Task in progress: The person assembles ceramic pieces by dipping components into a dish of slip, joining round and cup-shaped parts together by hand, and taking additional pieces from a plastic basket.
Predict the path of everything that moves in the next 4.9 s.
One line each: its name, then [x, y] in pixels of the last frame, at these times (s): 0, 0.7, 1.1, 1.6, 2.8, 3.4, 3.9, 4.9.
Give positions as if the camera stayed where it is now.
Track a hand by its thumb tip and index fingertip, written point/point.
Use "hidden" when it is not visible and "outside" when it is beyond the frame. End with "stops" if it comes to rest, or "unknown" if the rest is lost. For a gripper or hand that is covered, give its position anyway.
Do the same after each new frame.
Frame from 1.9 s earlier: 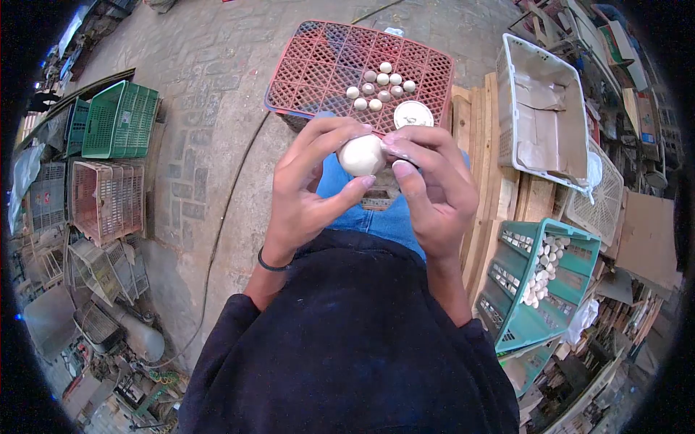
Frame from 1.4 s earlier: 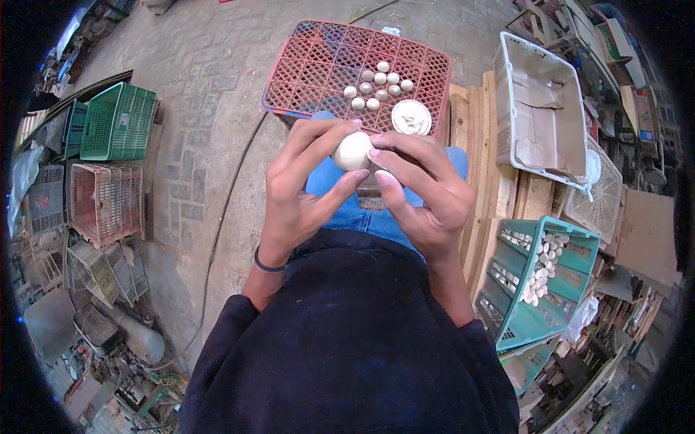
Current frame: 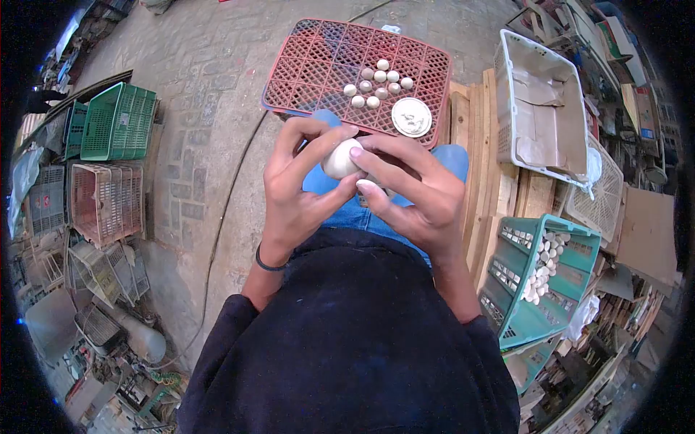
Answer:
round white ceramic piece: [343, 158] [346, 149] [333, 134] [337, 129] [346, 97] [351, 77] stops
left hand: [356, 174]/[350, 129] [350, 161]/[339, 126] [311, 127]/[327, 113] [316, 122]/[333, 108] [342, 95]/[346, 84] [356, 80]/[349, 71] [353, 77]/[344, 70] [332, 149]/[332, 132]
right hand: [365, 184]/[359, 154] [448, 153]/[449, 151] [465, 168]/[461, 173] [458, 159]/[456, 164] [451, 141]/[454, 141] [452, 136]/[454, 139] [450, 137]/[453, 141] [532, 255]/[541, 252]

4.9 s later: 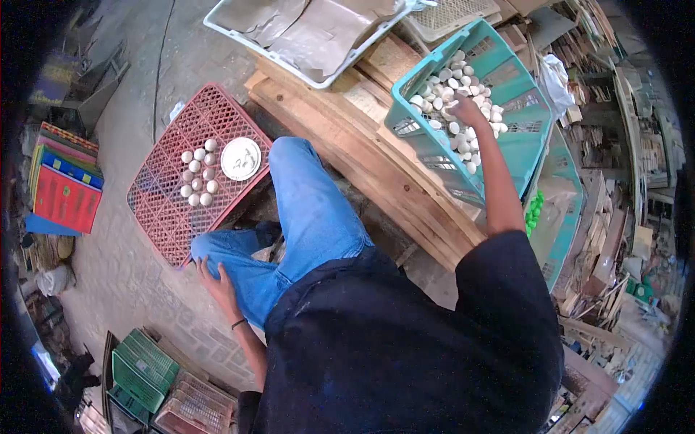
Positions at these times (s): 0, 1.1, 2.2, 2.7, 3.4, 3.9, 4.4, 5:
handful of pale ceramic pieces: hidden hidden hidden hidden hidden [482, 129] [483, 122] [301, 199]
left hand: [219, 264]/[206, 256] [219, 262]/[206, 255] [220, 262]/[206, 255] [219, 261]/[205, 254] [219, 263]/[205, 256] [218, 264]/[206, 257] [217, 265]/[206, 258] [260, 249]/[248, 230]
right hand: [447, 110]/[452, 97] [416, 135]/[423, 124] [420, 135]/[410, 133] [429, 130]/[422, 132] [437, 130]/[436, 126] [478, 108]/[476, 103] [480, 105]/[482, 105] [285, 191]/[284, 180]

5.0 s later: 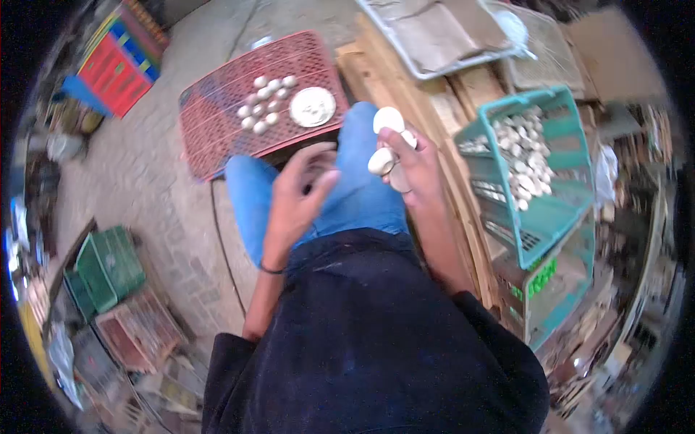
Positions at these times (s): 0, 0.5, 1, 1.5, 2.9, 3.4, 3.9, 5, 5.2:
handful of pale ceramic pieces: [393, 146] [319, 163] [307, 176] [308, 173] [309, 177] [303, 185] [325, 186] [326, 185] [326, 180]
cup-shaped white ceramic piece: [381, 162] [277, 180] [262, 176] [264, 180] [295, 177] [290, 187] [312, 184] [313, 183] [311, 179]
left hand: [330, 174]/[325, 152] [266, 183]/[273, 174] [242, 181]/[254, 177] [264, 197]/[255, 177] outside [216, 370]/[226, 344] [258, 372]/[282, 369] [247, 357]/[251, 343] [259, 346]/[250, 327]
right hand: [386, 131]/[383, 125] [307, 152]/[300, 145] [298, 169]/[285, 154] [303, 151]/[289, 148] [302, 175]/[296, 155] [297, 184]/[292, 168] [319, 182]/[312, 171] [318, 183]/[313, 168] [318, 178]/[313, 163]

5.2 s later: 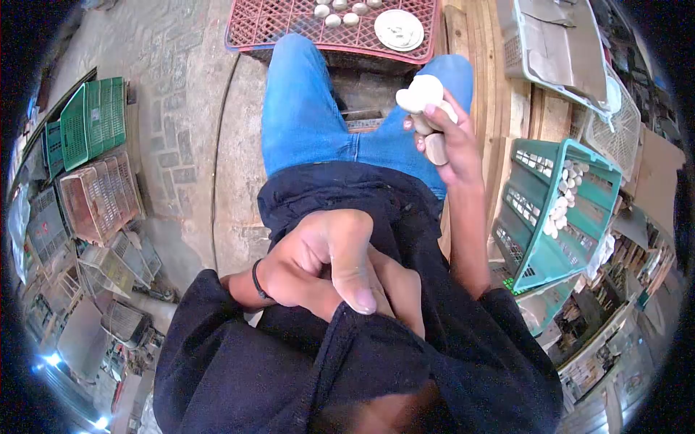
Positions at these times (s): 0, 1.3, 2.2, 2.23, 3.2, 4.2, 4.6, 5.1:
handful of pale ceramic pieces: [428, 112] [399, 116] [391, 125] [392, 127] [411, 151] [392, 112] [394, 103] [405, 93]
cup-shaped white ceramic piece: [410, 100] [370, 96] [363, 110] [362, 111] [328, 110] [348, 90] [348, 85] [361, 81]
left hand: [321, 317]/[350, 302] [354, 104]/[361, 81] [343, 116]/[360, 102] [343, 120]/[360, 105] [306, 135]/[317, 81] [355, 112]/[339, 65] [358, 108]/[342, 62] [358, 93]/[360, 63]
right hand: [426, 105]/[418, 85] [365, 124]/[369, 83] [358, 140]/[354, 91] [359, 142]/[355, 93] [453, 107]/[391, 101] [373, 99]/[367, 77] [370, 97]/[373, 74] [376, 90]/[383, 68]

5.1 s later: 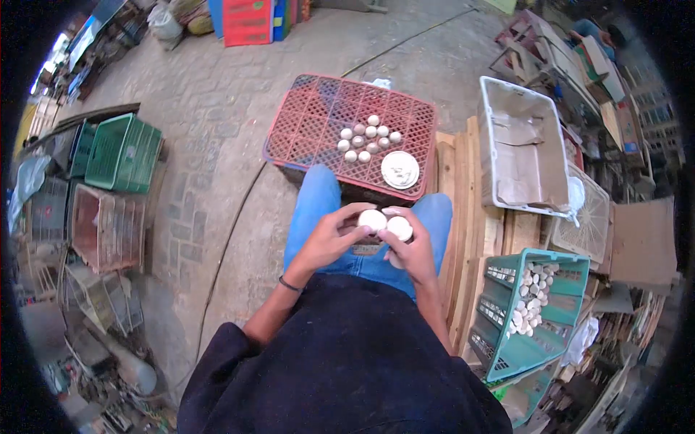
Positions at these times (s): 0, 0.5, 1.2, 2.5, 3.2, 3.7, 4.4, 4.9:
cup-shaped white ceramic piece: [372, 222] [361, 211] [361, 222] [351, 229] [357, 233] [358, 236] [359, 234] [350, 233]
left hand: [370, 230]/[373, 209] [356, 204]/[371, 199] [359, 209]/[363, 213] [360, 207]/[370, 201] [364, 212]/[374, 201] [368, 213]/[374, 209] [378, 222]/[381, 216] [368, 215]/[370, 207]
right hand: [381, 229]/[387, 214] [380, 229]/[383, 211] [383, 229]/[383, 222] [405, 215]/[392, 213] [395, 227]/[388, 205] [391, 230]/[385, 211] [395, 225]/[394, 211] [394, 234]/[396, 211]

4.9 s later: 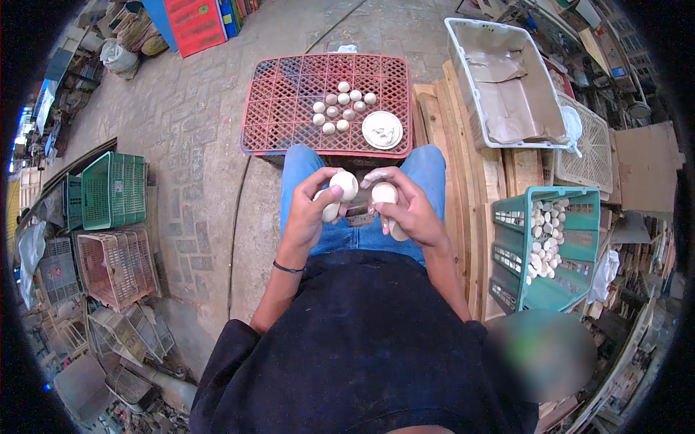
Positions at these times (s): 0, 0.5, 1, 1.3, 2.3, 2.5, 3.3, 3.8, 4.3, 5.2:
handful of pale ceramic pieces: [388, 207] [396, 201] [379, 210] [368, 204] [405, 221] [412, 224] hidden hidden [437, 227] [404, 212]
cup-shaped white ceramic piece: [329, 208] [333, 213] [335, 215] [331, 218] [332, 225] [324, 223] [315, 217] stops
left hand: [343, 186]/[346, 176] [351, 193]/[354, 172] [356, 195]/[362, 179] [353, 195]/[356, 180] [351, 203]/[356, 188] [338, 197]/[345, 181] [322, 188]/[332, 171] stops
right hand: [375, 199]/[373, 174] [417, 161]/[373, 182] [373, 182]/[362, 192] [355, 199]/[359, 174] [357, 221]/[363, 173] [422, 176]/[390, 172] [421, 358]/[417, 348] [443, 392]/[428, 374] [462, 226]/[439, 238] [373, 247]/[390, 202]

